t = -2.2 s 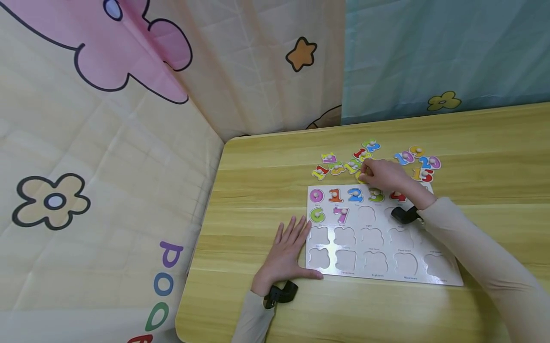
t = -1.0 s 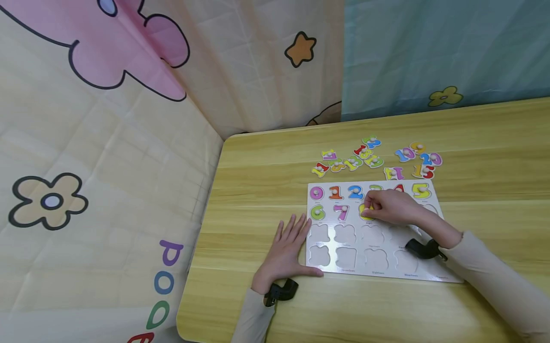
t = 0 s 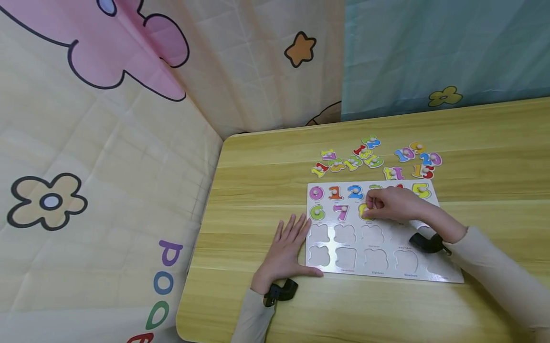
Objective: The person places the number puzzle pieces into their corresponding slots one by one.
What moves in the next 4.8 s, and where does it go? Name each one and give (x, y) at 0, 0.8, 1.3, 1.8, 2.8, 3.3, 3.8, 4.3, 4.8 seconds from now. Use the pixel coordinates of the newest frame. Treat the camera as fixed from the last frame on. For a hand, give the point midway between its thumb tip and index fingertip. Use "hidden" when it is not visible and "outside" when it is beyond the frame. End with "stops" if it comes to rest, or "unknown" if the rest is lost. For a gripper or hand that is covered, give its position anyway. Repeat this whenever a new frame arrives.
orange number 9 puzzle piece: (417, 148) (416, 148) (420, 143) (395, 188) (393, 210) stops
right hand: (368, 211) (418, 146) (421, 143) (398, 190) (394, 215) (393, 216) (402, 162) (406, 151) (410, 151)

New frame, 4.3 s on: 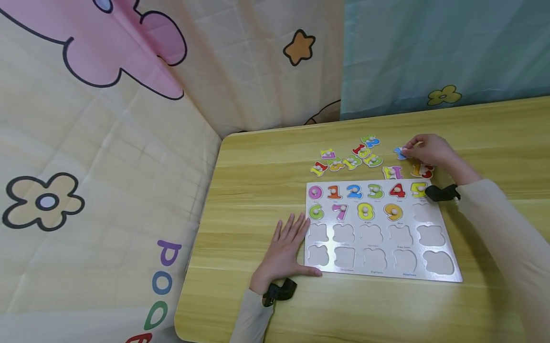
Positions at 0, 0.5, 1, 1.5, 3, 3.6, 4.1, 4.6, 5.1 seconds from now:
blue and pink number 10 puzzle piece: (403, 153) (407, 151) (419, 204) (422, 212) stops
yellow and red number 11 puzzle piece: (319, 169) (319, 169) (319, 169) (319, 169) (319, 169) (318, 167) (319, 168) (318, 211) (316, 230)
right hand: (405, 150) (409, 151) (424, 204) (426, 213) (387, 197) (316, 168) (317, 167) (317, 211) (316, 234)

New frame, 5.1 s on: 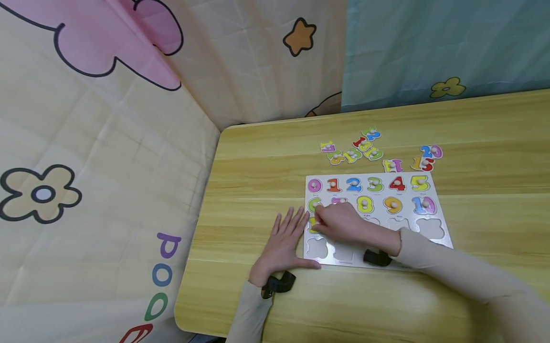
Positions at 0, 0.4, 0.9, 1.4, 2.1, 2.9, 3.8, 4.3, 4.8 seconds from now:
green and blue number 12 puzzle piece: (371, 134) (371, 134) (371, 134) (371, 135) (370, 136) (351, 216) (344, 223) stops

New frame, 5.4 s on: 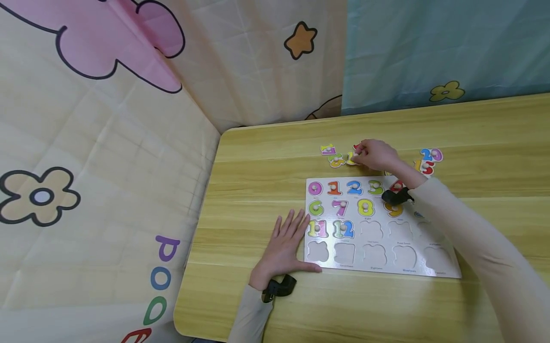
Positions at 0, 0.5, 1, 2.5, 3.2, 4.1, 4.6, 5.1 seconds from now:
yellow and green number 13 puzzle piece: (352, 158) (369, 203) (370, 228) stops
pink and yellow number 14 puzzle piece: (393, 169) (393, 169) (393, 169) (393, 169) (391, 168) (401, 224) (399, 229) (399, 230)
right hand: (356, 159) (373, 204) (372, 232) (389, 180) (394, 169) (404, 224) (401, 233) (400, 232)

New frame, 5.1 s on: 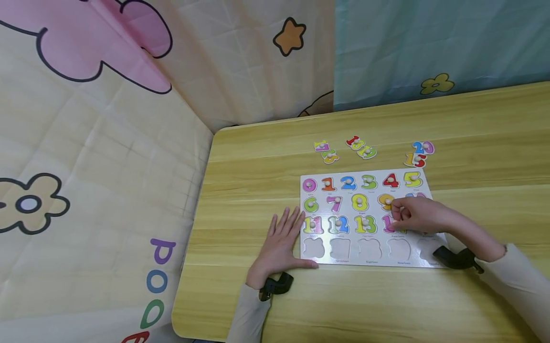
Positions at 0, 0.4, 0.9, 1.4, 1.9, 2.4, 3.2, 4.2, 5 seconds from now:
orange and red number 15 puzzle piece: (415, 161) (415, 161) (415, 161) (414, 161) (427, 156) (427, 210) (423, 224) stops
right hand: (394, 226) (394, 221) (417, 159) (418, 159) (432, 158) (429, 211) (426, 226) (415, 212) (330, 156)

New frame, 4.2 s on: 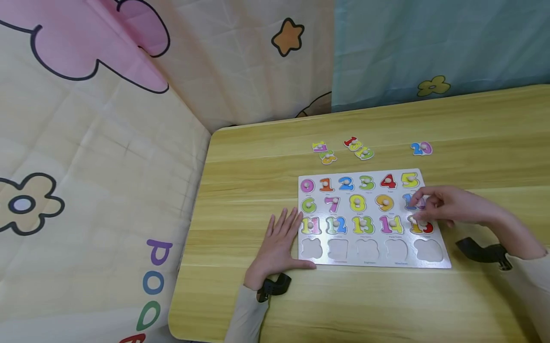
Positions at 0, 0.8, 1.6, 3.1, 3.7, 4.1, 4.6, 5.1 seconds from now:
green and orange number 16 puzzle piece: (328, 159) (328, 159) (323, 213) (311, 248) stops
right hand: (412, 212) (328, 157) (319, 213) (311, 251) (311, 252) (307, 238) (315, 147) (319, 145)

